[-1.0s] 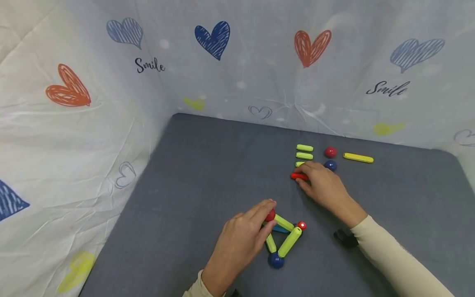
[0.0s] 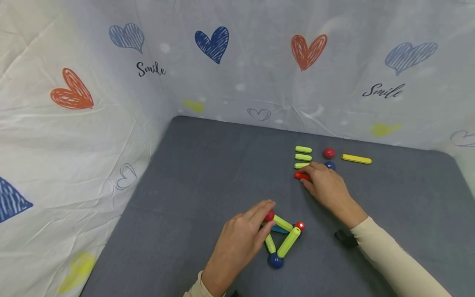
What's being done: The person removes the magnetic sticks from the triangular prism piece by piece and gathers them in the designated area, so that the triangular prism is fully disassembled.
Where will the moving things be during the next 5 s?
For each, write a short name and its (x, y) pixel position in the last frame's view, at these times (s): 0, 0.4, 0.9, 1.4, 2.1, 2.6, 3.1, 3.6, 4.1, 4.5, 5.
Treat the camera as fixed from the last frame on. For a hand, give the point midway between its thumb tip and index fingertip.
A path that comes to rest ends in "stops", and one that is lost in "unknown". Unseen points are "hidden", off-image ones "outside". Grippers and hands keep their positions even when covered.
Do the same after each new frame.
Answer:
short red magnetic stick: (300, 226) (300, 226) (301, 227) (309, 228) (307, 231) (307, 231) (311, 199) (301, 186) (301, 187) (301, 186) (304, 188)
right hand: (300, 177) (297, 189) (299, 232) (312, 230) (300, 236) (302, 234) (304, 200) (297, 188) (297, 187) (298, 189) (292, 209)

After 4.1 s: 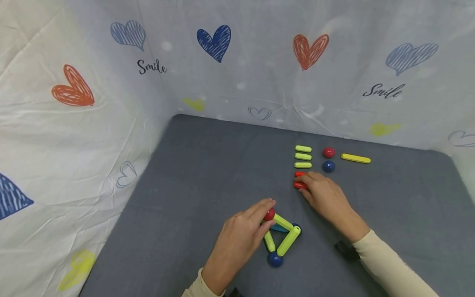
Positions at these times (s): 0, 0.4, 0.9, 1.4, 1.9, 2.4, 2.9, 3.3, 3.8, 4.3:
long lime-green magnetic stick: (289, 241) (289, 241) (289, 241) (289, 244) (297, 260) (293, 263) (289, 263) (288, 262) (295, 263) (342, 223)
right hand: (297, 187) (297, 188) (293, 208) (285, 242) (291, 266) (282, 268) (282, 269) (282, 267) (285, 265) (327, 224)

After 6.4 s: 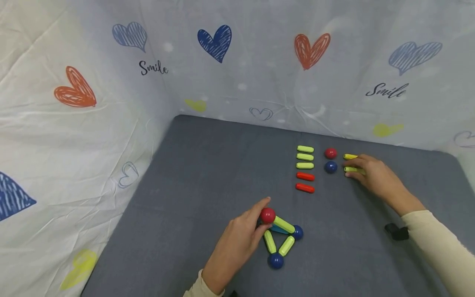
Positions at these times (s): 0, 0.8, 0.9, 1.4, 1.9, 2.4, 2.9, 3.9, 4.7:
red magnetic ball: (268, 215) (268, 215) (268, 215) (266, 218) (271, 216) (302, 197) (329, 186) (332, 182) (332, 183)
left hand: (269, 215) (266, 226) (265, 225) (264, 224) (264, 227) (269, 225) stops
right hand: (344, 171) (276, 203) (264, 216) (258, 223) (262, 222) (294, 203) (322, 191) (327, 186) (276, 230)

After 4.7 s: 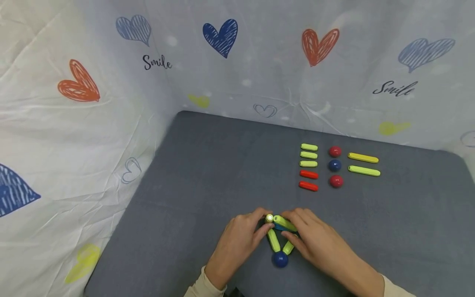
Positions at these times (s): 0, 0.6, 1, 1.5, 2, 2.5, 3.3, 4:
long lime-green magnetic stick: (284, 223) (292, 221) (296, 224) (304, 222) (340, 203) (375, 187) (366, 185) (366, 186)
right hand: (280, 228) (289, 227) (293, 229) (300, 226) (333, 206) (373, 190) (366, 188) (368, 188)

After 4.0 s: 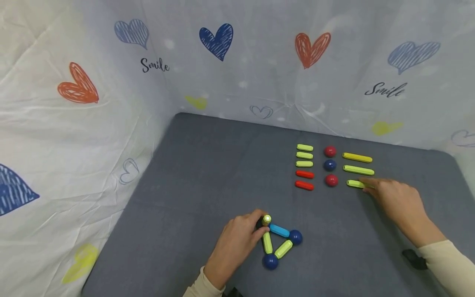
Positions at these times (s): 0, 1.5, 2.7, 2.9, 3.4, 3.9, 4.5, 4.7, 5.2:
short lime-green magnetic stick: (266, 220) (266, 222) (299, 201) (302, 198) stops
right hand: (362, 187) (264, 225) (295, 203) (301, 202) (302, 199) (301, 198) (300, 197) (300, 198) (302, 201)

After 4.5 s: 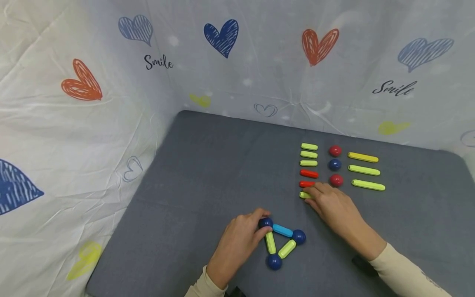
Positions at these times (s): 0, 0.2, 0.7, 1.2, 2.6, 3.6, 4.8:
dark blue magnetic ball: (299, 237) (299, 237) (299, 237) (299, 238) (301, 238) (340, 199) (338, 198)
right hand: (304, 197) (304, 198) (306, 201) (291, 241) (294, 241) (334, 200) (281, 257)

